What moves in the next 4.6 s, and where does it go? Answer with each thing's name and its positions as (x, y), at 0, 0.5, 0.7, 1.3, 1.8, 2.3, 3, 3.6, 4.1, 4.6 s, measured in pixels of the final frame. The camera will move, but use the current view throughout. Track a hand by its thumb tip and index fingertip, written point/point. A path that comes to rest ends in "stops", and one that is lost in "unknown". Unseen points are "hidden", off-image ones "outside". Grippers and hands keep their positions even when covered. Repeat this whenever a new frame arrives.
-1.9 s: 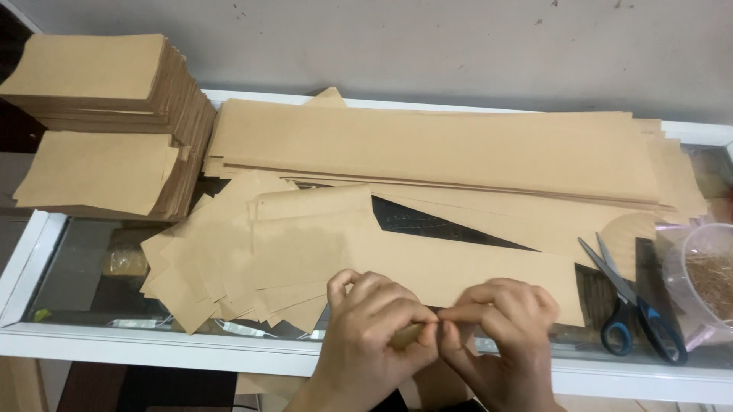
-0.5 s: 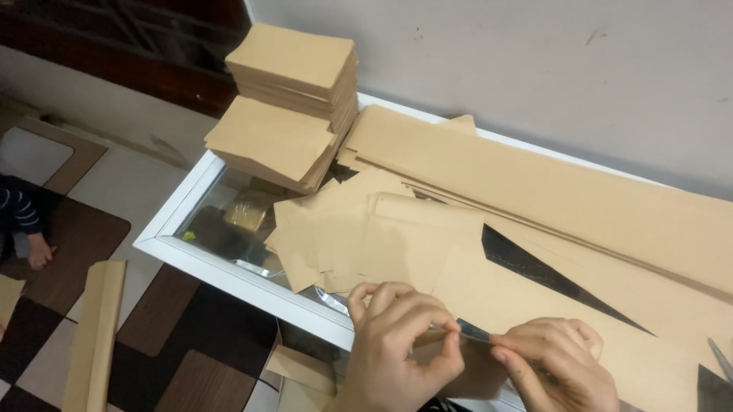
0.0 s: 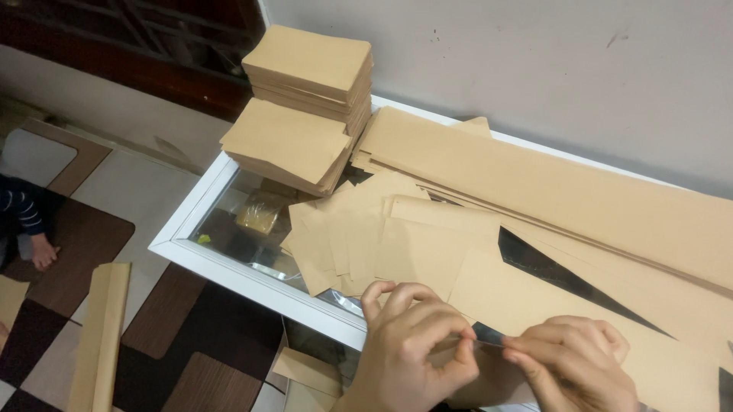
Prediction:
folded brown paper sheet: (490, 375) (528, 306) (469, 294) (396, 279) (455, 299) (597, 348) outside outside outside outside
left hand: (467, 339)/(462, 347) (369, 295)/(373, 298) (467, 400)/(464, 392) (453, 334)/(447, 329) (519, 362)/(520, 375) outside outside outside outside outside
right hand: (506, 348)/(506, 345) (607, 323)/(607, 319) (541, 341)/(544, 326) (581, 375)/(580, 370) outside outside outside outside outside outside

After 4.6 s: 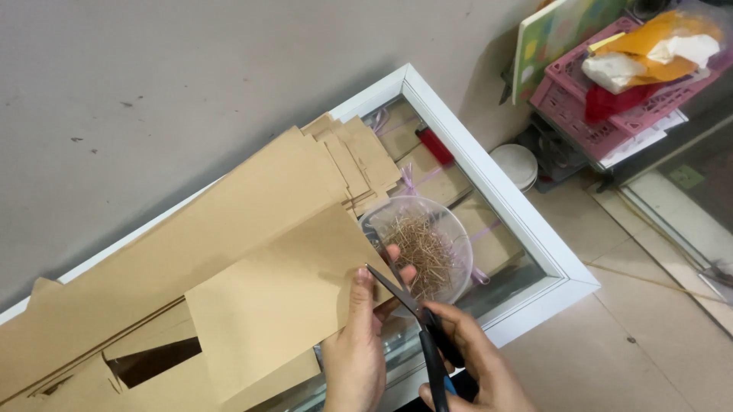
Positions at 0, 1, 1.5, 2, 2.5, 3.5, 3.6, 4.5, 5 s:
left hand: (360, 272)/(388, 253) (354, 273)/(362, 244) (352, 275)/(361, 249) (350, 276)/(358, 253) (385, 296)/(399, 277) (389, 300)/(400, 284) (390, 300)/(402, 286) (391, 301)/(406, 288) (391, 300)/(408, 289)

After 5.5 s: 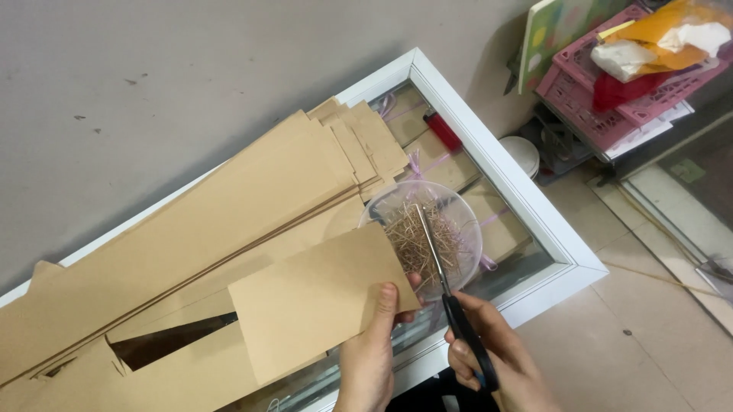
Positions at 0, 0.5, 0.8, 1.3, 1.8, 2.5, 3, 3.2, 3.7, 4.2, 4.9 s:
folded brown paper sheet: (321, 300) (323, 317) (260, 364) outside outside stops
black and blue scissors: (447, 294) (432, 300) (425, 322) (413, 315) (349, 301) (325, 315) stops
brown paper strip: (212, 366) (212, 366) (212, 366) (212, 366) (212, 366) (252, 359) (246, 382) (239, 360) (229, 366) (247, 403) outside
left hand: (387, 283)/(405, 273) (400, 306)/(396, 294) (334, 328)/(336, 315) (133, 411)/(132, 409) (191, 400)/(188, 367) (215, 362)/(208, 366) (199, 409)/(207, 401) outside (126, 408)/(212, 361) (223, 403)/(235, 371) outside/(231, 367)
right hand: (455, 343)/(446, 299) (449, 350)/(438, 298) (459, 367)/(437, 316) (443, 352)/(432, 302) (368, 335)/(396, 283) (321, 368)/(331, 333) (297, 371)/(275, 391) (293, 357)/outside (294, 399)/outside (340, 378)/(343, 347) (303, 401)/(309, 361)

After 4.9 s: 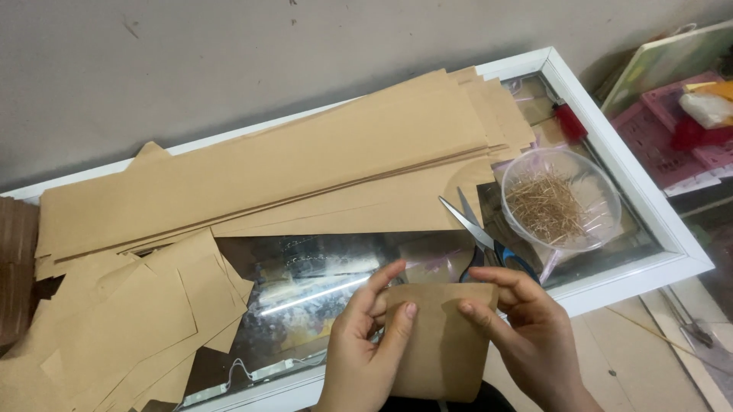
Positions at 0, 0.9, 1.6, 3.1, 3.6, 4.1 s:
brown paper strip: (441, 341) (437, 349) (449, 349) (469, 369) (486, 327) (486, 319)
left hand: (409, 307)/(403, 264) (407, 308)/(414, 285) (430, 323)/(420, 273) (453, 336)/(443, 283) (412, 327)/(408, 325) (413, 318)/(422, 307)
right hand: (467, 309)/(470, 277) (466, 307)/(469, 284) (460, 320)/(457, 297) (471, 328)/(469, 317) (555, 281)/(550, 279) (565, 272)/(557, 271)

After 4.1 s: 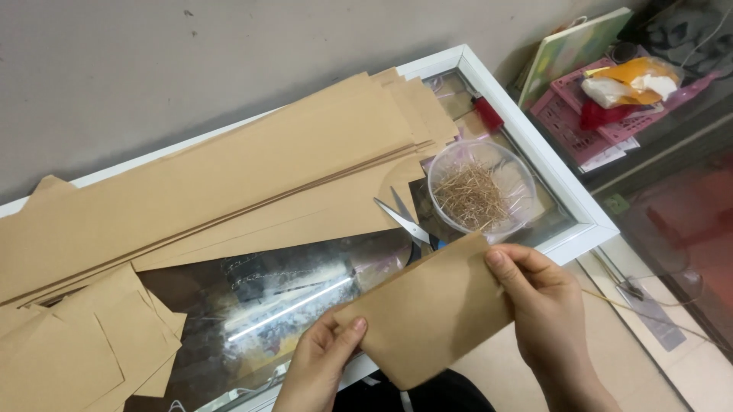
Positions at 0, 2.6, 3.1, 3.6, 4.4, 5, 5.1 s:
brown paper strip: (429, 311) hidden hidden outside (436, 300) (504, 300) (509, 290)
right hand: (493, 255)/(487, 254) outside outside outside (587, 335)/(582, 332) (551, 311)/(561, 309) (568, 306)/(580, 300)

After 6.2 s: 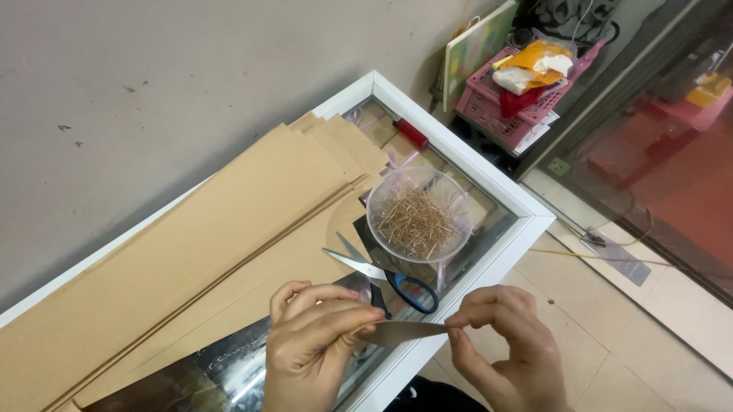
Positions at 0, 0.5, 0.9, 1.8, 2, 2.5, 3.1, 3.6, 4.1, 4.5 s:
black and blue scissors: (377, 274) (377, 274) (377, 274) (385, 287) (380, 287) (495, 199) (488, 232) (388, 319) stops
brown paper strip: (401, 332) (393, 328) (379, 295) (283, 285) (286, 257) (278, 271) (271, 275) (289, 262) (284, 266) (284, 269)
left hand: (369, 322)/(379, 317) (352, 318)/(366, 309) (375, 339)/(359, 344) (342, 283)/(334, 269) (328, 251)/(337, 255) (318, 276)/(298, 256) (322, 281)/(304, 262) (330, 267)/(342, 259) (334, 270)/(353, 252) (332, 272)/(352, 254)
right hand: (452, 330)/(451, 330) (483, 313)/(483, 308) (450, 309)/(447, 292) (375, 319)/(392, 303) (382, 321)/(390, 317) (490, 235)/(497, 208) (485, 274)/(484, 239) (388, 368)/(390, 310) (384, 378)/(390, 315) (381, 380)/(391, 316)

